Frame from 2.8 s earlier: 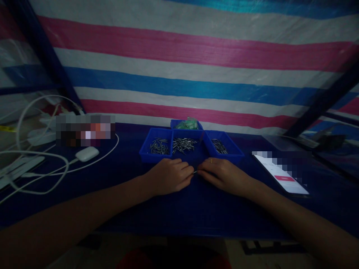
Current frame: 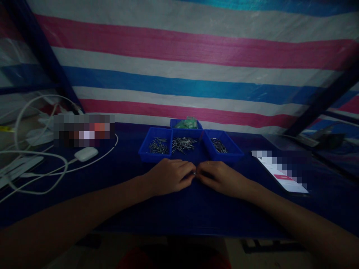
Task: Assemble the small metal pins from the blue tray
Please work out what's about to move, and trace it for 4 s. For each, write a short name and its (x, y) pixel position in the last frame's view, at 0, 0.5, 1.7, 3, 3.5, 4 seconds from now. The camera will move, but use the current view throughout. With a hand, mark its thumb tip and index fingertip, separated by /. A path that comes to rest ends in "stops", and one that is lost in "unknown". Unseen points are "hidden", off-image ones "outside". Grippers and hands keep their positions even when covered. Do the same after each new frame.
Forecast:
left hand: (192, 176)/(192, 174) (192, 176)/(192, 175) (195, 176)/(194, 173) (169, 144)/(162, 146) (186, 178)/(183, 177) (184, 175)/(179, 176)
right hand: (200, 177)/(200, 180) (199, 177)/(199, 180) (201, 175)/(199, 177) (191, 175)/(186, 160) (191, 169)/(187, 159) (187, 154)/(187, 155)

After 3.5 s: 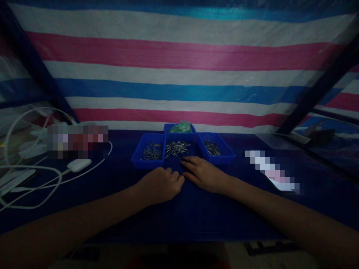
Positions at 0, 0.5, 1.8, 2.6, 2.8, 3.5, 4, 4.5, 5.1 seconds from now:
left hand: (180, 183)/(177, 182) (178, 180)/(173, 181) (180, 176)/(179, 174) (184, 179)/(183, 176) (185, 181)/(182, 178) (180, 176)/(175, 179) (178, 176)/(176, 178) (183, 178)/(186, 175) (179, 176)/(179, 176)
right hand: (185, 173)/(181, 163) (181, 158)/(182, 159) (192, 175)/(194, 178) (189, 182)/(192, 182) (189, 181)/(193, 183) (193, 175)/(197, 177) (193, 176)/(195, 178) (193, 177)/(195, 179) (194, 172)/(196, 172)

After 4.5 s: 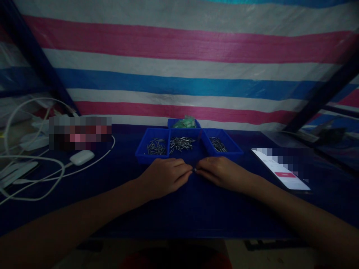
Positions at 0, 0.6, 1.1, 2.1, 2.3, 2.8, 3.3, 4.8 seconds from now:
small metal pin: (194, 170) (193, 166) (191, 166) (190, 177) (190, 177) (193, 167) (192, 167) (192, 173)
left hand: (189, 174)/(192, 171) (184, 171)/(184, 171) (183, 169)/(182, 170) (187, 178)/(186, 181) (188, 178)/(186, 182) (187, 171)/(184, 173) (184, 169)/(185, 168) (185, 173)/(187, 172)
right hand: (199, 173)/(201, 175) (201, 167)/(202, 168) (199, 171)/(199, 172) (200, 183)/(188, 179) (200, 183)/(188, 179) (201, 168)/(197, 168) (200, 172)/(200, 173) (199, 179)/(197, 176)

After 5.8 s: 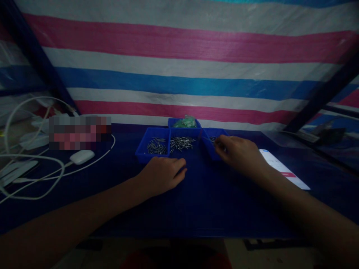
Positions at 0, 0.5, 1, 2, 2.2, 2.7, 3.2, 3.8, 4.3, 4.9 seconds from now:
left hand: (185, 171)/(182, 169) (182, 174)/(179, 173) (180, 173)/(177, 174) (181, 174)/(177, 177) (183, 177)/(180, 177) (184, 175)/(180, 173) (187, 171)/(184, 169) (187, 172)/(187, 169) (184, 174)/(182, 171) (182, 170)/(179, 172)
right hand: (217, 146)/(218, 146) (203, 159)/(198, 156) (182, 159)/(181, 158) (193, 175)/(186, 175) (195, 175)/(189, 173) (194, 169)/(196, 171) (193, 169)/(196, 172) (193, 170)/(194, 174) (192, 177)/(194, 174) (196, 169)/(197, 169)

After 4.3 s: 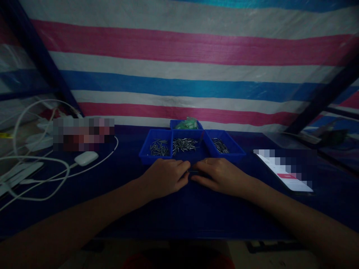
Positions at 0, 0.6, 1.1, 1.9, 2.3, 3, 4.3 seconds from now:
left hand: (187, 175)/(185, 173) (185, 171)/(181, 173) (183, 171)/(182, 171) (186, 171)/(180, 172) (185, 170)/(179, 173) (186, 169)/(181, 170) (191, 174)/(193, 169)
right hand: (195, 179)/(197, 175) (199, 170)/(200, 170) (200, 173)/(201, 173) (199, 172)/(200, 172) (199, 171)/(200, 172) (200, 170)/(201, 172) (198, 172)/(199, 174)

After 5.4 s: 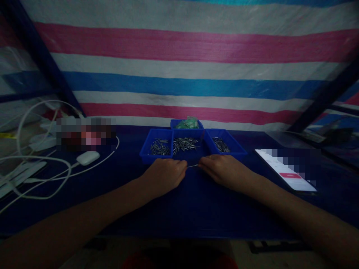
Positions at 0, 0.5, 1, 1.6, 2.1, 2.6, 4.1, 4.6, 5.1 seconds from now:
right hand: (201, 167)/(204, 170) (199, 168)/(200, 169) (201, 168)/(201, 169) (201, 171)/(203, 171) (199, 167)/(198, 166) (203, 167)/(201, 168) (227, 141)/(230, 143) (202, 165)/(196, 159) (192, 165)/(191, 152)

